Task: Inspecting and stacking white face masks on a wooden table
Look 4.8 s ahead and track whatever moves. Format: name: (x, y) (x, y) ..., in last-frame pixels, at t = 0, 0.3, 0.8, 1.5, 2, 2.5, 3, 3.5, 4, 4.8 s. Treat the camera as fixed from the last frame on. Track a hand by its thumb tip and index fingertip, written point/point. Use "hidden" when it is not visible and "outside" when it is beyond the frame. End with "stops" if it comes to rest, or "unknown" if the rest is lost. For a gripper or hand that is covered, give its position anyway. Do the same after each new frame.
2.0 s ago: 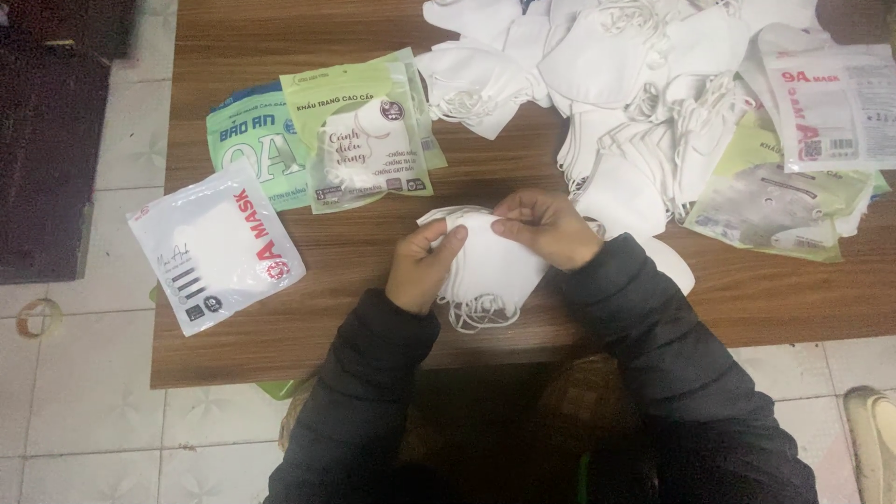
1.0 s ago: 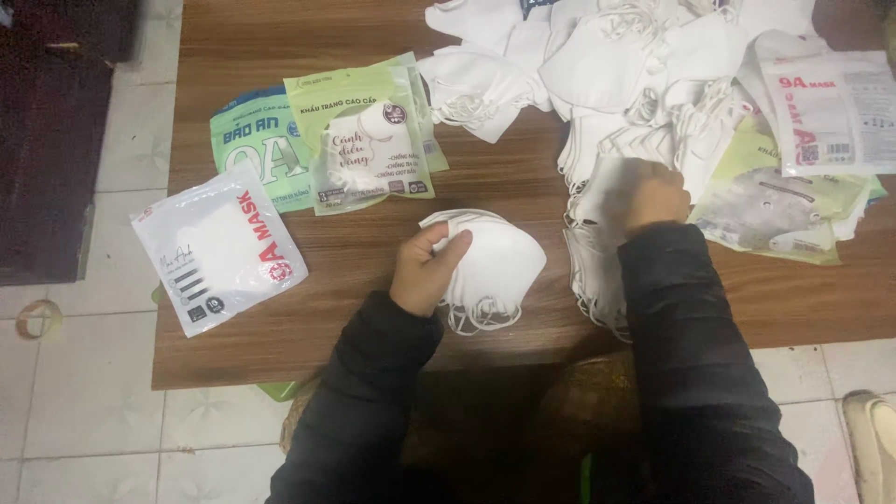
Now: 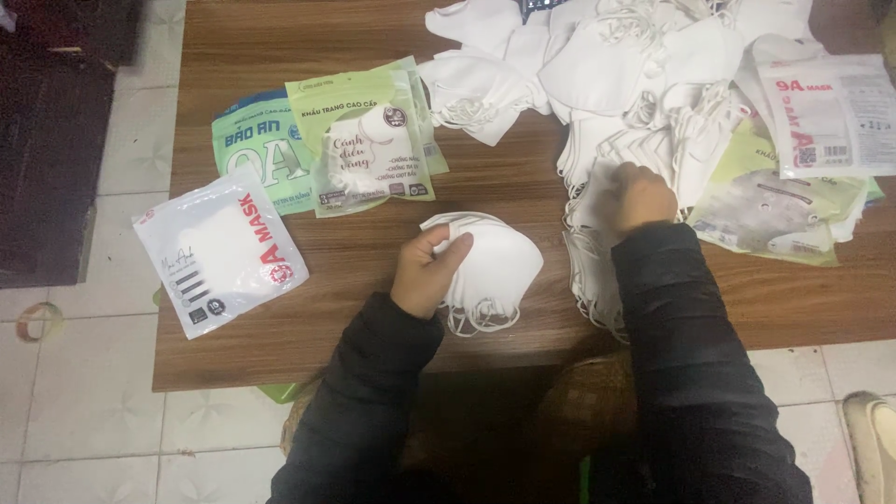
stack of white face masks: (490, 267) (487, 263) (477, 267) (492, 273) (496, 274) (497, 256) (442, 235) (447, 236) (457, 239) (463, 242)
single white face mask: (605, 195) (595, 194) (517, 263) (504, 277) hidden hidden hidden hidden hidden hidden
single white face mask: hidden hidden (621, 201) (621, 201) (621, 201) (621, 201) (621, 201) (621, 201) (596, 182) (595, 179)
left hand: (470, 235)/(472, 230) (467, 233)/(468, 228) (468, 235)/(471, 230) (484, 245)/(480, 236) (477, 243)/(479, 238) (483, 245)/(469, 241) (396, 214)/(399, 205) (397, 208)/(404, 202) (413, 210)/(417, 203) (421, 212)/(424, 204)
right hand: (613, 191)/(619, 177) (608, 167)/(612, 160) (512, 230)/(511, 219) (491, 246)/(494, 235) (512, 211)/(512, 208) (529, 193)/(526, 188) (479, 242)/(493, 211) (521, 225)/(533, 207) (616, 189)/(630, 156) (620, 178)/(624, 158)

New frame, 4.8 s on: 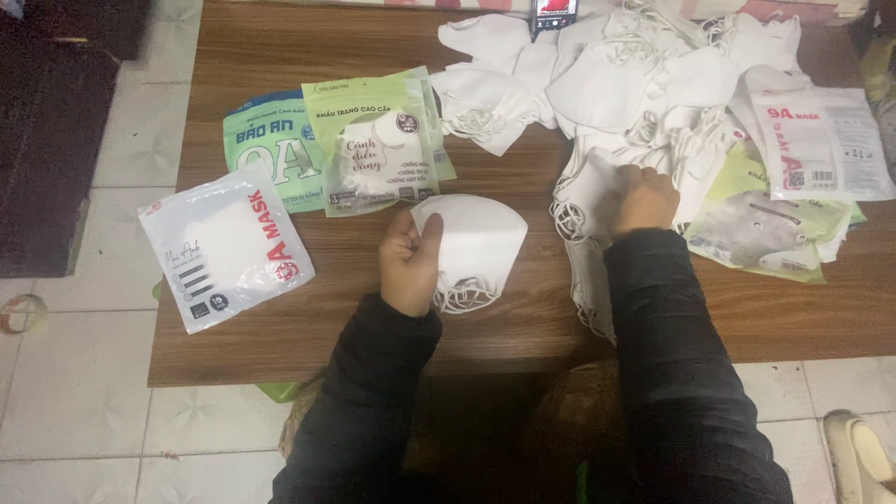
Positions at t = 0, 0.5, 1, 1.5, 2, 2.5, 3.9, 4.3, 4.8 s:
stack of white face masks: (473, 246) (462, 242) (485, 254) (481, 250) (483, 239) (456, 247) (456, 276) stops
single white face mask: (596, 193) (549, 220) (500, 259) hidden hidden hidden hidden hidden hidden
left hand: (434, 215)/(436, 208) (439, 215)/(437, 207) (457, 225)/(459, 214) (455, 223)/(457, 214) (475, 233)/(466, 213) (428, 209)/(433, 211) (424, 209)/(442, 226) stops
right hand: (619, 193)/(624, 174) (559, 190)/(562, 180) (499, 228)/(501, 221) (484, 227)/(504, 196) (490, 223)/(504, 213) (454, 258)/(468, 242) (477, 257)/(463, 249) (467, 272)/(466, 249) (474, 267)/(464, 255)

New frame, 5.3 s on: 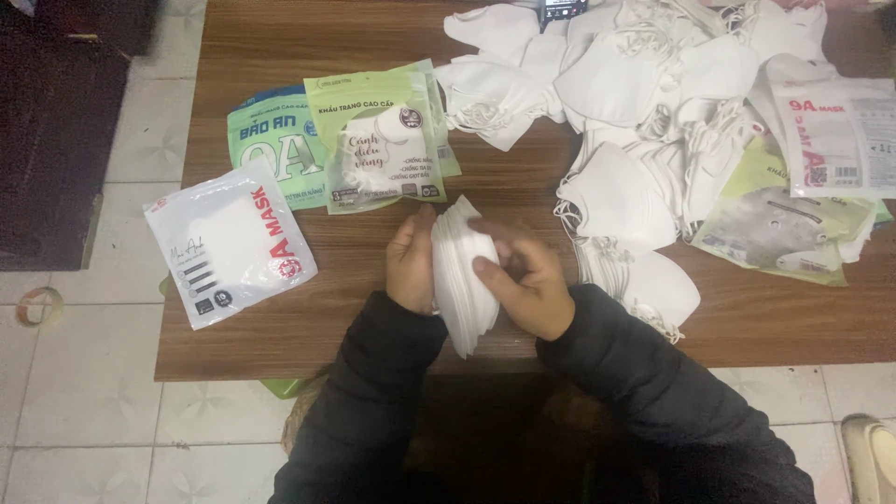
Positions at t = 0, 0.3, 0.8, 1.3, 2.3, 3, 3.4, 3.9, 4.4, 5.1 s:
stack of white face masks: (463, 274) (467, 275) (469, 277) (471, 277) (470, 276) (470, 277) (470, 277) (473, 279) (496, 280) (496, 258)
left hand: (429, 209)/(446, 230) (430, 209)/(444, 229) (434, 211)/(450, 233) (435, 209)/(450, 230) (438, 214)/(448, 232) (436, 213)/(449, 231) (437, 210)/(450, 229) (439, 212)/(453, 226) (466, 231)/(447, 209) (501, 269)/(488, 235)
right hand: (472, 259)/(473, 232) (480, 259)/(467, 249) (477, 254)/(476, 224) (475, 258)/(470, 243) (478, 263)/(472, 243) (466, 275)/(466, 244) (476, 257)/(462, 242) (481, 263)/(484, 210) (512, 268)/(512, 233) (525, 265)/(524, 237)

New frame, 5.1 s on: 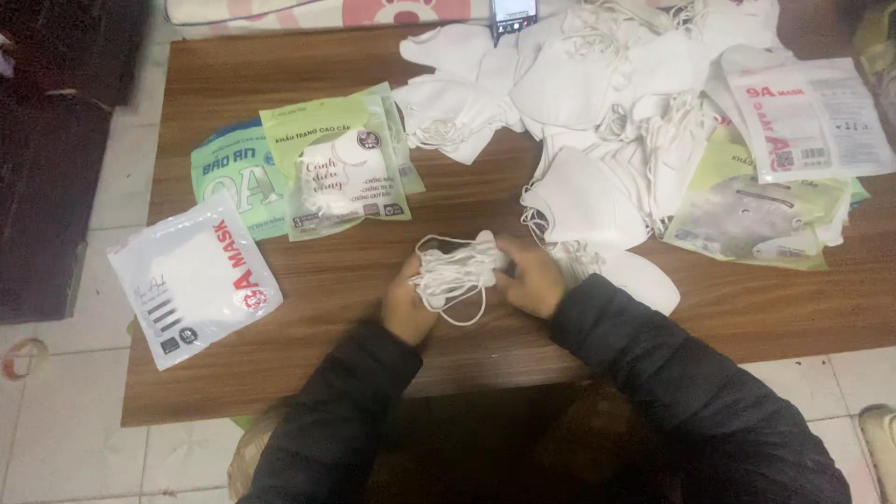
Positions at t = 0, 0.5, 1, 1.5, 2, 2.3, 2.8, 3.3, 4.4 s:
stack of white face masks: (458, 272) (439, 257) (402, 232) (377, 226) (379, 230) (345, 224) (276, 231) (392, 236) (497, 252)
light green mask pouch with clear window: (749, 207) (749, 207) (749, 207) (738, 200) (770, 213) (760, 231) (466, 275) (408, 322) (391, 305)
left hand: (463, 283)/(446, 249) (435, 275)/(438, 256) (422, 249)/(411, 238) (397, 244)/(383, 226) (398, 248)/(380, 224) (364, 249)/(343, 221) (313, 243)/(282, 227) (395, 271)/(377, 249) (473, 312)/(458, 302)
right hand: (489, 277)/(486, 248) (497, 241)/(488, 216) (753, 179)/(791, 163) (771, 172)/(782, 171) (837, 217)/(855, 242) (816, 254)/(822, 267) (498, 338)/(502, 328) (491, 247)/(460, 250) (492, 243)/(492, 216)

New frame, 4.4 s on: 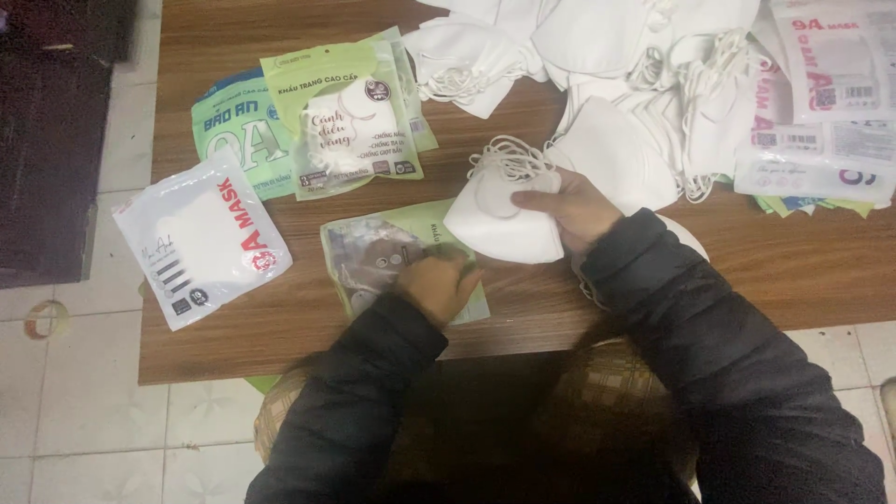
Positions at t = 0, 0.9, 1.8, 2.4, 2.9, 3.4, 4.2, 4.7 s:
stack of white face masks: (507, 210) (507, 212) (500, 223) (483, 238) (492, 230) (492, 237) (480, 241) (491, 244)
light green mask pouch with clear window: (396, 266) (387, 271) (374, 272) (388, 267) (400, 257) (393, 257) (405, 251) (410, 249)
left hand: (481, 274)/(466, 263) (463, 274)/(453, 281) (442, 261)/(419, 243) (460, 244)/(438, 225) (439, 245)/(430, 220) (436, 240)/(429, 218) (468, 253)/(439, 236) (454, 244)/(446, 234)
right hand: (502, 200)/(503, 172) (500, 204)/(502, 180) (493, 212)/(494, 190) (482, 227)/(479, 205) (495, 231)/(501, 207) (496, 235)/(499, 207) (477, 239)/(481, 216) (484, 240)/(483, 218)

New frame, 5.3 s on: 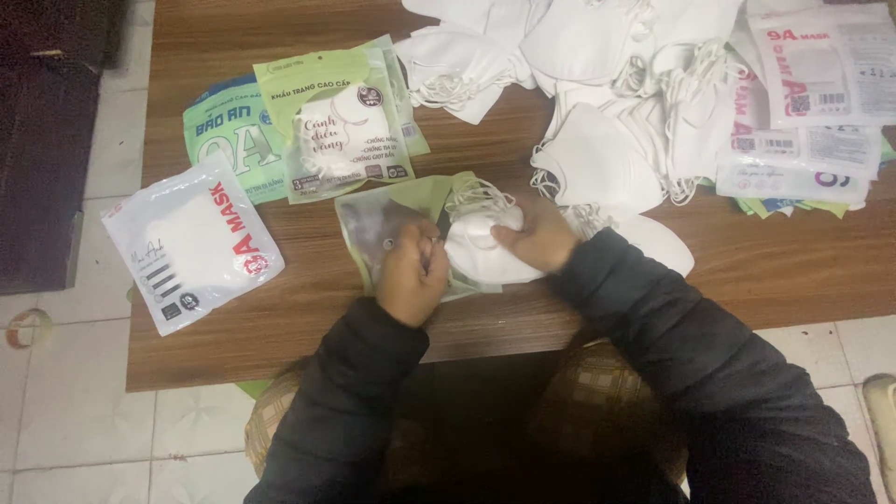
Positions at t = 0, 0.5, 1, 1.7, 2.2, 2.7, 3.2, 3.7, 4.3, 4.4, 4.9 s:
stack of white face masks: (489, 239) (474, 258) (476, 260) (395, 276) (404, 267) (327, 233) (250, 200) (201, 238) stops
light green mask pouch with clear window: (410, 239) (405, 248) (402, 256) (414, 267) (430, 258) (398, 217) (245, 177) (193, 222) stops
left hand: (437, 243)/(434, 239) (444, 251)/(441, 245) (455, 256)/(454, 245) (470, 263)/(470, 257) (450, 255)/(447, 256) (356, 231)/(348, 225) (306, 249)/(267, 224) (297, 246)/(255, 222) (347, 229)/(319, 208) (354, 227)/(329, 202) (357, 228)/(344, 208)
right hand: (487, 230)/(494, 209) (469, 253)/(483, 234) (466, 260)/(458, 224) (447, 266)/(450, 260) (463, 224)/(450, 209) (389, 315)/(394, 248) (323, 240)/(328, 213) (333, 206)/(333, 197) (446, 59)/(464, 43) (438, 68)/(466, 36) (439, 97)/(454, 65)

